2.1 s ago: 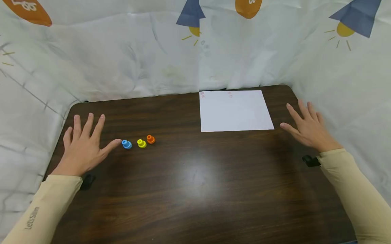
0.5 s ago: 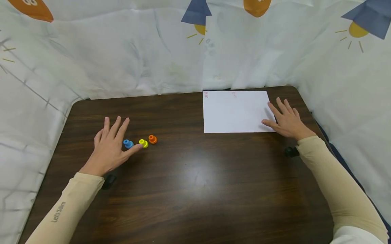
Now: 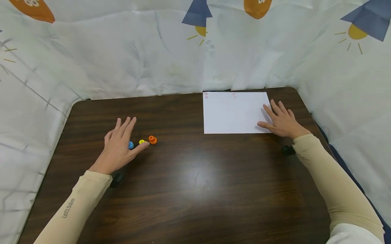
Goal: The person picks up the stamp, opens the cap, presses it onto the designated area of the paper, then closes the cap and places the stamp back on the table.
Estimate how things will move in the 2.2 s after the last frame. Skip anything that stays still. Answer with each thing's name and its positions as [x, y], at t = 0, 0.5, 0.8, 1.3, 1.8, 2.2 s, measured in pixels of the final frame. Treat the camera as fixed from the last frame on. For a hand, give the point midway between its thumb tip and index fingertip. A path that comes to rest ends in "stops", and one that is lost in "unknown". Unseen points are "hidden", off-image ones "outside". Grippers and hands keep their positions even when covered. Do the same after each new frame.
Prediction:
left hand: [130, 131] [136, 132] [138, 132] [140, 133] [142, 137] [143, 138]

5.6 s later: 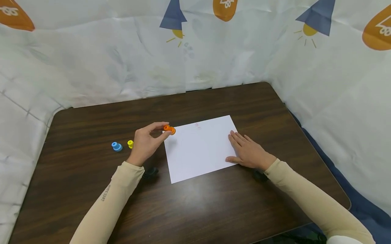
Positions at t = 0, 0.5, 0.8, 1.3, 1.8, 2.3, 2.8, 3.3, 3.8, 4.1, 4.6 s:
orange stamp: [169, 129] [177, 125] [179, 123] [182, 119] [182, 120] [182, 121] [179, 118] [181, 120] stops
orange stamp cap: [173, 131] [181, 127] [183, 125] [187, 122] [188, 122] [187, 122] [185, 120] [187, 121] stops
white sheet of paper: [202, 147] [200, 152] [199, 153] stops
left hand: [159, 129] [167, 124] [169, 122] [174, 119] [174, 120] [173, 121] [171, 118] [172, 119] [173, 120] stops

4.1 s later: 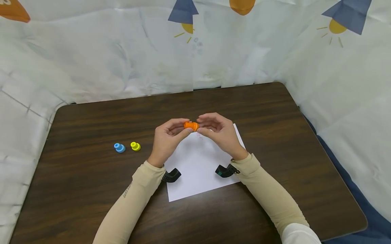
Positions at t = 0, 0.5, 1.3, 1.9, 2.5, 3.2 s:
orange stamp: [190, 125] [190, 126] [192, 125] [193, 124] [197, 123] [209, 125]
orange stamp cap: [196, 127] [196, 126] [198, 126] [203, 123] [219, 116] [241, 107]
left hand: [181, 125] [182, 126] [182, 126] [184, 124] [187, 123] [200, 125]
right hand: [190, 125] [190, 127] [189, 128] [193, 125] [210, 116] [234, 107]

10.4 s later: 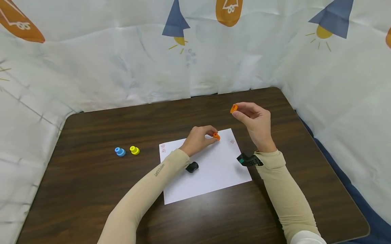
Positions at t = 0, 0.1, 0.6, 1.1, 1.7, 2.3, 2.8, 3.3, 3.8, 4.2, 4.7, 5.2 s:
orange stamp: [216, 136] [214, 137] [205, 139] [195, 138] [187, 134] [178, 129] [180, 131] [181, 132] [181, 132] [181, 132] [181, 131] [177, 129]
orange stamp cap: [234, 108] [230, 110] [221, 115] [210, 117] [198, 120] [190, 128] [188, 131] [188, 132] [187, 133] [187, 133] [187, 133] [182, 130]
left hand: [209, 137] [207, 138] [197, 140] [187, 140] [178, 136] [169, 130] [171, 132] [172, 133] [173, 133] [172, 133] [173, 133] [168, 130]
right hand: [226, 109] [223, 110] [213, 116] [202, 118] [190, 122] [182, 129] [178, 133] [178, 134] [179, 134] [178, 134] [179, 135] [190, 130]

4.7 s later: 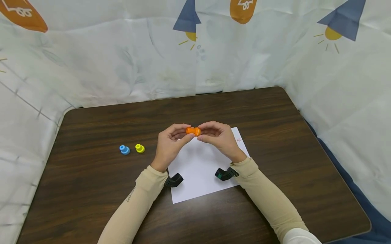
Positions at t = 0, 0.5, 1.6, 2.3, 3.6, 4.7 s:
orange stamp: [192, 130] [187, 128] [157, 125] [144, 124] [124, 125] [120, 131]
orange stamp cap: [198, 131] [193, 129] [163, 126] [150, 126] [129, 127] [124, 133]
left hand: [183, 131] [178, 128] [147, 125] [135, 125] [113, 126] [110, 131]
right hand: [189, 134] [200, 129] [227, 138] [231, 144] unknown

